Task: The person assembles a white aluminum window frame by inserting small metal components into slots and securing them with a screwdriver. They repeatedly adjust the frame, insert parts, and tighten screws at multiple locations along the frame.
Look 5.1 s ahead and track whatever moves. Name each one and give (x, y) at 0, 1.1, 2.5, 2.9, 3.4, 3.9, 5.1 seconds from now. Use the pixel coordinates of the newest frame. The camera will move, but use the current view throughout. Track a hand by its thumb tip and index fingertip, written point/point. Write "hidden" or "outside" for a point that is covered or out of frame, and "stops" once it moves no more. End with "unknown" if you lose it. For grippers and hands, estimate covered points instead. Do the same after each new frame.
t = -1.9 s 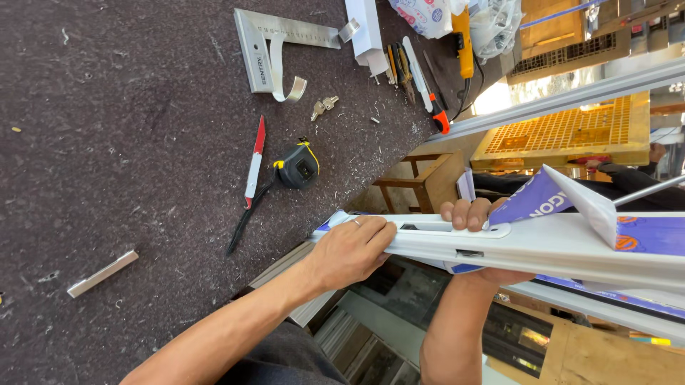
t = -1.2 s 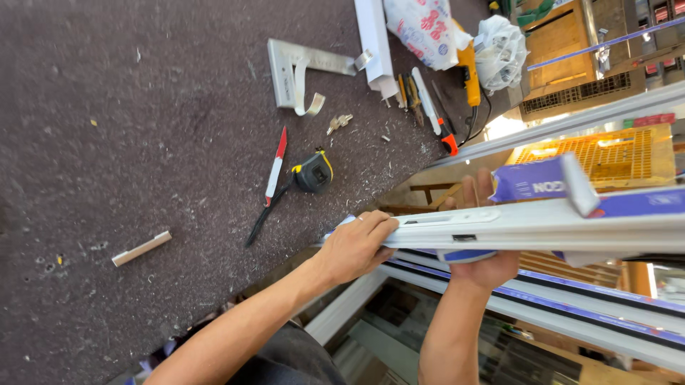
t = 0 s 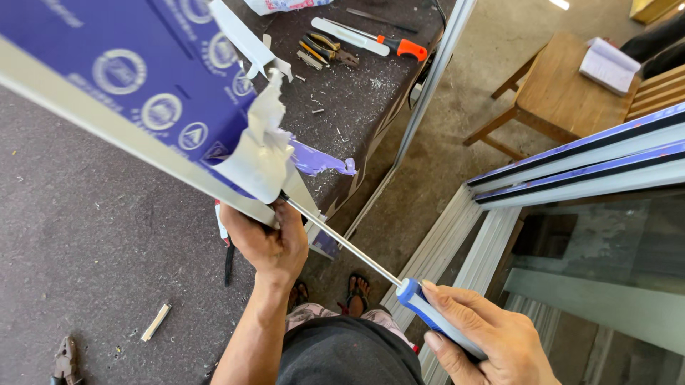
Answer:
white aluminum frame profile with purple film: (219, 150) (228, 161) (249, 154) (240, 151) (236, 130) (231, 150) (286, 192)
blue and gray long screwdriver: (396, 283) (412, 295) (434, 293) (428, 283) (421, 271) (419, 255) (422, 254)
left hand: (274, 202)/(248, 187) (280, 206)/(251, 193) (295, 197)/(258, 184) (293, 193)/(233, 184) (291, 190)/(285, 190) (261, 184)/(268, 168) (257, 177)/(264, 167)
right hand: (432, 335)/(431, 292) (469, 349)/(448, 298) (505, 339)/(527, 309) (504, 356)/(521, 308) (467, 320)/(515, 292) (479, 321)/(530, 270) (470, 299)/(505, 256)

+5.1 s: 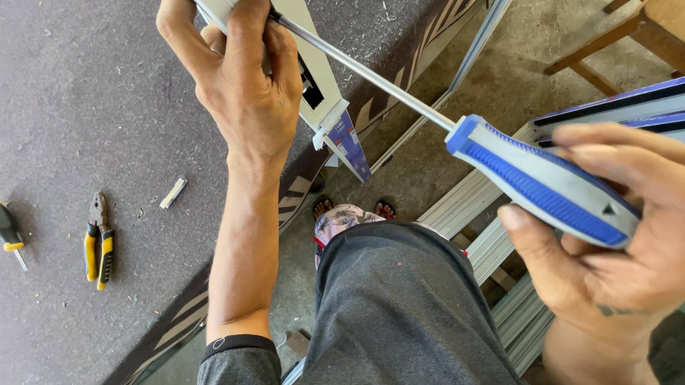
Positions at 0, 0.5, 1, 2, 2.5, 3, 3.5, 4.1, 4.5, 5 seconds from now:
white aluminum frame profile with purple film: (294, 43) (306, 53) (299, 47) outside outside outside outside outside outside outside
blue and gray long screwdriver: (455, 130) (447, 137) (442, 143) (470, 116) (366, 38) (375, 46) outside outside outside outside
left hand: (260, 18)/outside (258, 30)/outside (262, 29)/(267, 4) (262, 22)/(269, 9) (274, 31)/(264, 17) (282, 46)/(272, 36) (298, 57)/(285, 40) (286, 48)/(204, 18) (289, 47)/(218, 19) (312, 45)/(252, 10)
right hand: (508, 196)/(581, 140) (520, 218)/(556, 174) (495, 207)/(530, 180) (520, 180)/(535, 135) (328, 101)/(320, 65) (331, 118)/(312, 40) (305, 43)/(318, 31) (347, 21)/outside outside (352, 70)/(350, 39)

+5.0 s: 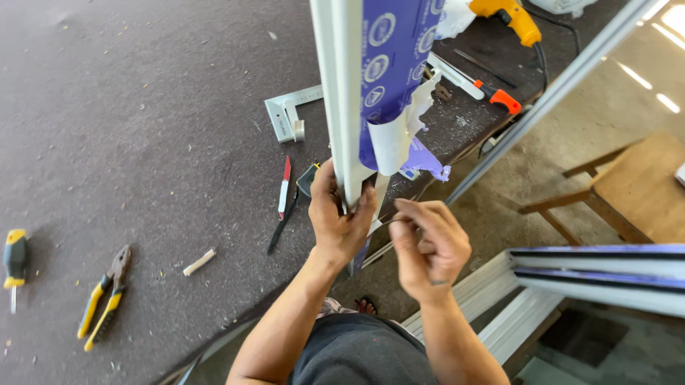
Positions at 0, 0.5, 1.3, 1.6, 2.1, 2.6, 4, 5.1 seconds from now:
white aluminum frame profile with purple film: (364, 128) (428, 153) (446, 176) (448, 170) (412, 157) (353, 125) (315, 129) (334, 134)
left hand: (368, 187)/(334, 158) (367, 217)/(349, 175) (380, 218)/(369, 181) (374, 214)/(366, 182) (367, 213)/(365, 196) (346, 215)/(340, 189) (331, 203)/(329, 190) (325, 204)/(317, 190)
right hand: (399, 216)/(403, 197) (370, 212)/(393, 191) (379, 208)/(401, 196) (375, 207)/(401, 195) (359, 204)/(389, 193) (332, 206)/(368, 195) (360, 202)/(372, 206) (367, 200)/(374, 200)

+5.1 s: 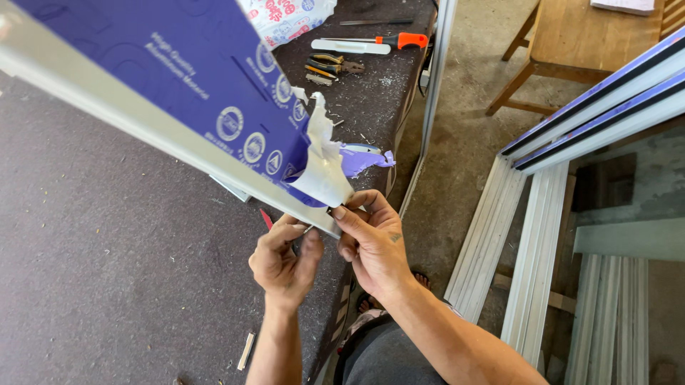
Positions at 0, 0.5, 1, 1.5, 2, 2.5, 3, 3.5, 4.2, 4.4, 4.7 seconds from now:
white aluminum frame profile with purple film: (278, 171) (289, 168) (309, 154) (311, 155) (301, 167) (262, 181) (247, 190) (239, 199) (230, 203) (234, 201) (261, 185)
small metal latch plate with holes: (307, 229) (305, 229) (320, 239) (326, 235) (311, 233) (298, 238) (295, 239) hidden hidden hidden hidden
left hand: (312, 235)/(297, 228) (299, 237)/(292, 236) (302, 240)/(302, 240) (316, 242)/(314, 238) (305, 247)/(299, 243) (296, 250)/(293, 248) (309, 244)/(299, 239) (296, 250)/(291, 246) (294, 242)/(289, 245) (295, 244)/(274, 233) (312, 234)/(298, 214)
right hand: (344, 208)/(350, 203) (347, 220)/(346, 207) (328, 249)/(331, 232) (342, 235)/(340, 221) (346, 230)/(348, 208) (336, 231)/(336, 213) (327, 234)/(327, 216) (318, 248)/(321, 216) (319, 255)/(320, 211) (321, 250)/(317, 210) (327, 242)/(327, 209)

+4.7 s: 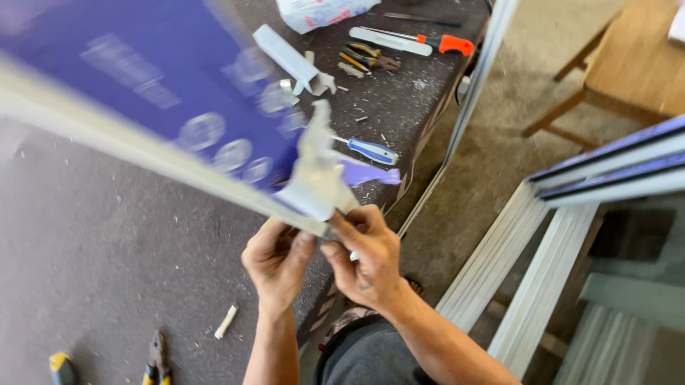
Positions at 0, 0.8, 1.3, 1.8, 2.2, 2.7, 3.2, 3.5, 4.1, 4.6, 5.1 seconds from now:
white aluminum frame profile with purple film: (268, 171) (425, 156) (423, 155) (416, 149) (419, 149) (417, 150) (421, 144) (422, 145) (416, 144) (383, 132) (320, 129)
left hand: (309, 229)/(299, 206) (401, 219)/(360, 212) (408, 216)/(370, 207) (410, 210)/(375, 190) (392, 215)/(373, 167) (389, 206)/(378, 165) (415, 207)/(377, 164) (421, 207)/(383, 161) (407, 208)/(366, 166) (374, 208)/(328, 177) (343, 186)/(307, 179)
right hand: (321, 241)/(327, 208) (415, 204)/(430, 170) (406, 205)/(422, 177) (389, 206)/(412, 181) (402, 203)/(435, 168) (399, 204)/(420, 187) (401, 202)/(419, 167) (398, 204)/(418, 173) (401, 200)/(414, 170) (379, 204)/(366, 180) (370, 213)/(336, 184)

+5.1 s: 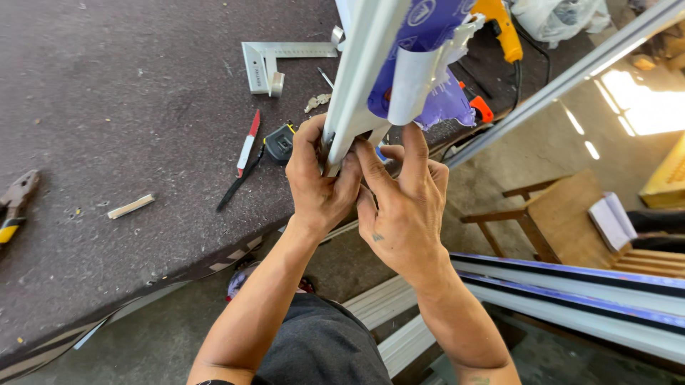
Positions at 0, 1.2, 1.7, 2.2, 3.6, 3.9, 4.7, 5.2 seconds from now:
white aluminum frame profile with purple film: (375, 80) (286, 96) (260, 96) (246, 103) (303, 80) (318, 76) (334, 59) (322, 72)
blue and gray long screwdriver: (326, 80) (360, 125) (360, 118) (372, 108) (389, 108) (390, 111) (408, 131) (392, 273)
small metal screw: hidden hidden hidden hidden hidden (431, 62) (458, 76) (366, 167)
left hand: (352, 146)/(329, 116) (314, 153)/(293, 133) (301, 163)/(287, 147) (302, 165)/(275, 134) (320, 150)/(308, 133) (326, 147)/(314, 130) (328, 142)/(316, 112) (327, 141)/(306, 113)
right hand: (361, 184)/(357, 136) (379, 158)/(382, 148) (340, 129)/(346, 129) (313, 52)/(311, 51) (429, 49)/(420, 45) (425, 61)/(420, 53) (376, 138)/(401, 115) (391, 308)/(416, 277)

